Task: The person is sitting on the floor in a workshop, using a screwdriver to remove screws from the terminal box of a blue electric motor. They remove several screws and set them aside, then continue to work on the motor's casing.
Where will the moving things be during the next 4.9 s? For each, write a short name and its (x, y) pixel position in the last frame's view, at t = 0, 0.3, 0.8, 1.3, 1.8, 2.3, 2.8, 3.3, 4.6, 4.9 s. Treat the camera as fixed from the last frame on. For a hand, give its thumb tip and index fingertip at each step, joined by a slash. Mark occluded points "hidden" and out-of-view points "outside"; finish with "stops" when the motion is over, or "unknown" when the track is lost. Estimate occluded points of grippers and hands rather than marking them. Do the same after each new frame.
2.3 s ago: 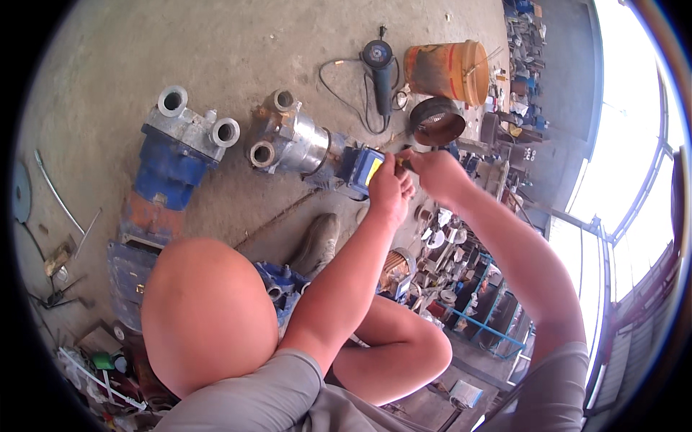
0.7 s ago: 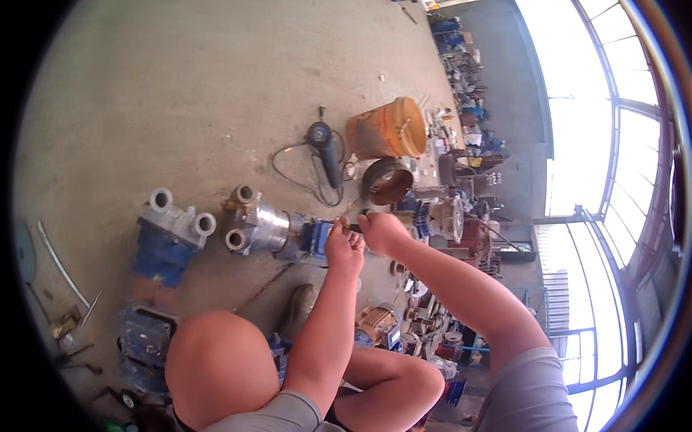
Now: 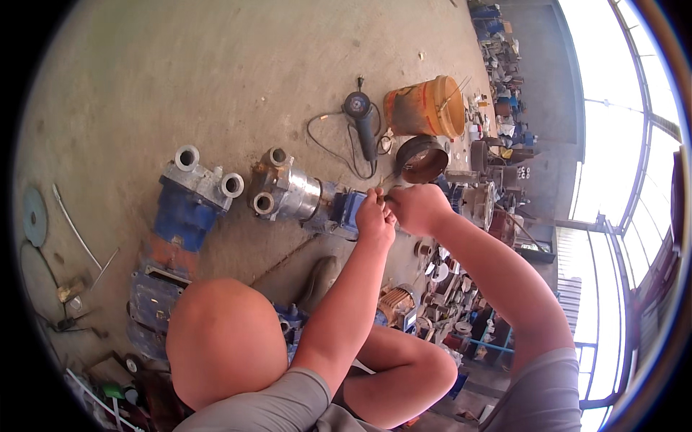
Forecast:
black and yellow screwdriver: (385, 199) (385, 198) (382, 196) (380, 199) (381, 200) (386, 192) (407, 200) (431, 255) stops
left hand: (370, 190)/(381, 192) (370, 192)/(380, 192) (367, 189)/(378, 191) (366, 192)/(375, 195) (370, 199)/(380, 201) (385, 213)/(388, 213) (380, 212)/(380, 209) (384, 208)/(383, 229) (393, 224)/(389, 237) (392, 224)/(390, 236)
right hand: (400, 211)/(400, 205) (400, 206)/(402, 194) (404, 203)/(401, 196) (401, 212)/(403, 201) (397, 202)/(405, 199) (395, 198)/(405, 193) (424, 208)/(424, 206) (455, 263)/(447, 260) stops

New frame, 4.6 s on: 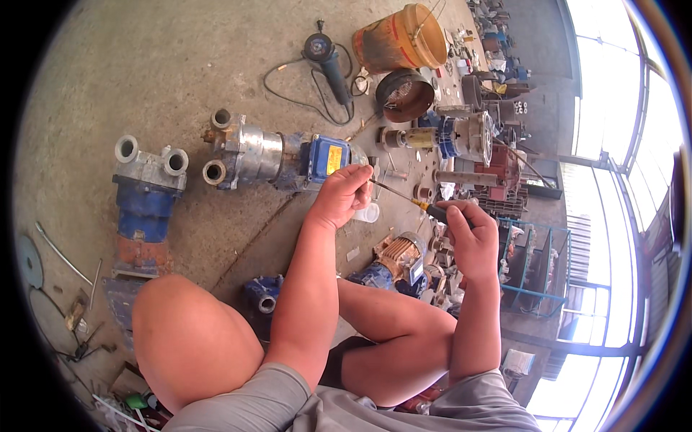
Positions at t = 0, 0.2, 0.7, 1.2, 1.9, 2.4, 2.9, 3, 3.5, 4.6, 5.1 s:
black and yellow screwdriver: (422, 205) (420, 204) (421, 204) (404, 176) (388, 158) (382, 145) (385, 146) (385, 148) (383, 143) (387, 146) (378, 137)
left hand: (366, 167)/(365, 182) (366, 166)/(365, 181) (380, 175)/(374, 189) (368, 144)/(377, 150) (362, 144)/(362, 141) (368, 142)/(372, 139) (382, 140)/(386, 137) (382, 141)/(384, 138) (379, 138)/(383, 136) (380, 139)/(389, 141) (376, 137)/(385, 136)
right hand: (452, 209)/(442, 209) (449, 210)/(442, 208) (443, 214)/(439, 203) (418, 189)/(421, 178) (398, 164)/(397, 155) (394, 150)/(394, 141) (410, 146)/(408, 138) (408, 147)/(407, 139) (408, 148)/(405, 139) (411, 147)/(406, 140) (405, 143)/(399, 135)

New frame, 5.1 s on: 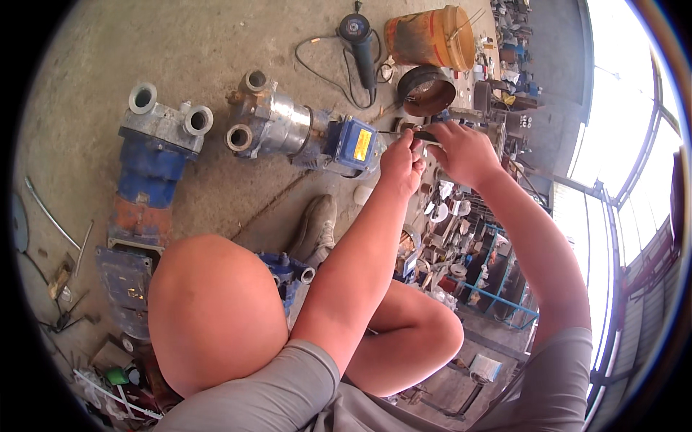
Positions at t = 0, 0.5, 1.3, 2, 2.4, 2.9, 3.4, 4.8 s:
black and yellow screwdriver: (414, 134) (420, 143) (415, 141) (417, 141) (416, 143) (419, 138) (421, 143) (425, 245)
left hand: (410, 132)/(418, 134) (414, 136)/(420, 137) (414, 177)/(420, 170) (406, 164)/(405, 174) (403, 164)/(406, 166) (391, 160)/(391, 165) (382, 152)/(388, 151) (352, 111)/(341, 108)
right hand: (442, 145)/(437, 136) (440, 155)/(439, 142) (438, 144)/(443, 145) (433, 150)/(435, 140) (430, 150)/(436, 144) (433, 143)/(435, 144) (431, 141)/(435, 146) (424, 258)/(424, 260)

